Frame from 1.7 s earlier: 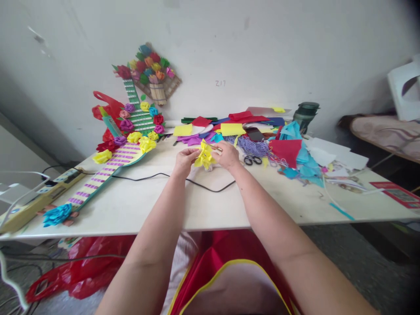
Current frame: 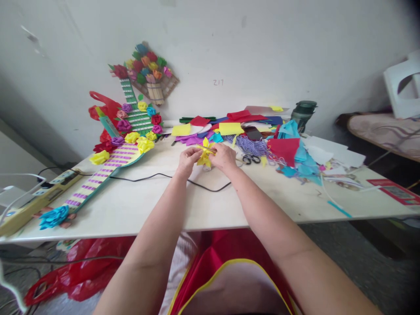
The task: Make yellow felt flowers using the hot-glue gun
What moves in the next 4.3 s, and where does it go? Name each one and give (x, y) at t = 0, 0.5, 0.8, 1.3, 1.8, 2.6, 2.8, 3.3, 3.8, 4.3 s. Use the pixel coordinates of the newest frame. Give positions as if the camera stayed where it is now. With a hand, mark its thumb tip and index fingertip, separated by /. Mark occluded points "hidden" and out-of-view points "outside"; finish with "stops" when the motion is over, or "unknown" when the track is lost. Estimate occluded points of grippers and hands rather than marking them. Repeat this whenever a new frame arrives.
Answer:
thin wooden stick: (207, 150) (205, 153) (214, 146) (209, 148) (210, 145) (204, 145) (204, 143) stops
left hand: (204, 151)/(201, 152) (200, 152)/(198, 153) (198, 150)/(196, 153) (195, 151)/(194, 152) (195, 150)/(196, 151) (198, 150)/(200, 150) (199, 150)/(200, 150) (200, 150)/(201, 150) (199, 149)/(199, 149) (205, 153)/(201, 153)
right hand: (211, 154)/(209, 151) (207, 158)/(205, 155) (215, 149)/(212, 149) (209, 154)/(207, 151) (210, 150)/(208, 149) (203, 148)/(203, 148) (205, 148)/(205, 150) (206, 147)/(207, 153) (206, 147)/(208, 151) (207, 150)/(210, 152)

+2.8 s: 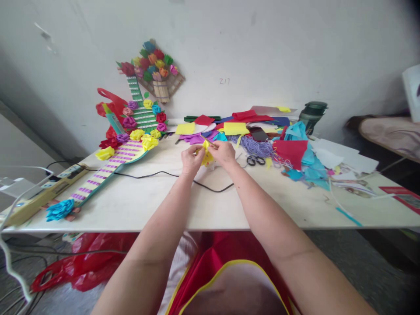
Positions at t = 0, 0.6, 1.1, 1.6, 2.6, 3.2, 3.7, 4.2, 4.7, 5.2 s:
yellow felt flower: (207, 155) (208, 155) (208, 156) (210, 159) (207, 160) (208, 164) (209, 164) (210, 166) (206, 167) (205, 169)
thin wooden stick: (208, 143) (210, 141) (210, 140) (210, 140) (206, 140) (208, 146) (213, 149) (213, 149) (209, 151) (208, 152)
left hand: (202, 149)/(204, 149) (203, 149)/(205, 149) (203, 148)/(202, 149) (209, 153)/(205, 152) (202, 150)/(203, 153) (205, 154)/(203, 158) (210, 155)/(208, 159) (212, 156)/(211, 159) (208, 155)/(208, 156) (209, 157)/(207, 158)

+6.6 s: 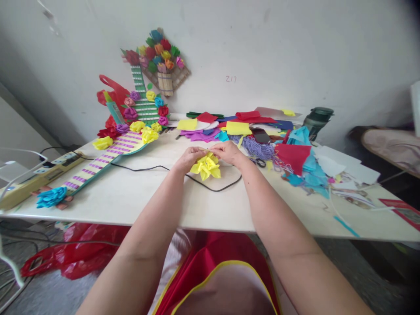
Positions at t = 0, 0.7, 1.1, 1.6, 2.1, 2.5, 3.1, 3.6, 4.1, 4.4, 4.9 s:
thin wooden stick: (209, 150) (209, 151) (210, 148) (210, 149) (211, 150) (243, 151) stops

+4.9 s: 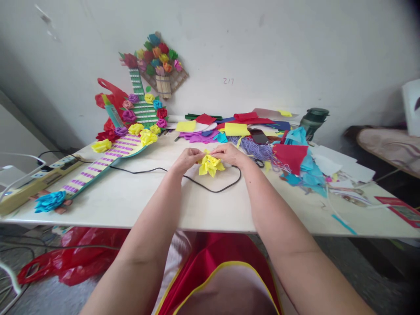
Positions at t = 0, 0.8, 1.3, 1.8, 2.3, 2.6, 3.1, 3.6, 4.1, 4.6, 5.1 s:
thin wooden stick: (243, 154) (242, 153) (242, 152) (244, 147) (244, 148) (242, 151) (244, 152) (244, 151) (242, 146) (241, 147) (216, 151)

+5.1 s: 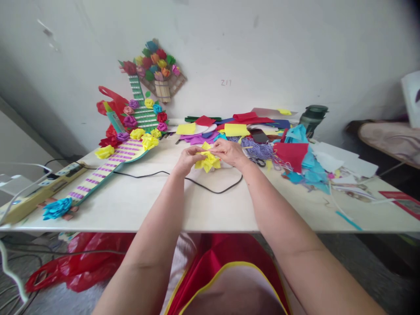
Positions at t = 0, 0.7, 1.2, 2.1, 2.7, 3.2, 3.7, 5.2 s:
yellow felt flower: (207, 158) (205, 157) (202, 155) (197, 150) (195, 150) (196, 150) stops
white hot-glue gun: hidden (222, 163) (222, 163) (215, 164) (227, 142) (221, 143) (219, 145) (213, 147)
left hand: (208, 157)/(205, 153) (205, 154)/(202, 152) (201, 153)/(198, 151) (198, 148)/(192, 147) stops
right hand: (211, 152)/(207, 152) (216, 151)/(213, 149) (225, 151)/(223, 152) (219, 168)/(216, 159) (224, 151)/(226, 149) (214, 154)/(221, 153) (212, 155)/(219, 154) (211, 156)/(214, 152)

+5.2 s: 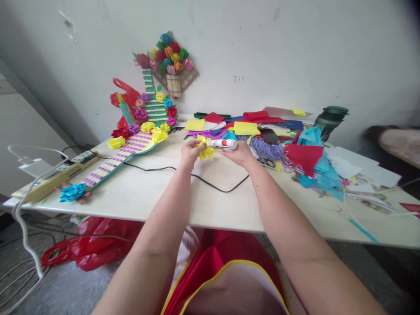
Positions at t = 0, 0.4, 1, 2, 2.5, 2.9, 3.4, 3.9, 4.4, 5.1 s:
yellow felt flower: (206, 149) (204, 148) (196, 141) (208, 147) (208, 148) (209, 149) stops
thin wooden stick: hidden hidden hidden (236, 155) (244, 144) (229, 143) (228, 145) stops
white hot-glue gun: (223, 144) (224, 144) (233, 140) (221, 160) stops
left hand: (209, 144)/(202, 144) (207, 145)/(201, 143) (195, 139)/(190, 137) (204, 145)/(200, 142) (204, 146)/(201, 144) (205, 148)/(202, 145) (205, 148)/(202, 145) (206, 149)/(203, 145) stops
right hand: (220, 153)/(222, 149) (221, 152)/(223, 148) (229, 149)/(233, 145) (242, 154)/(242, 152) (249, 149)/(247, 149) (232, 142)/(235, 150) (232, 145)/(234, 149) stops

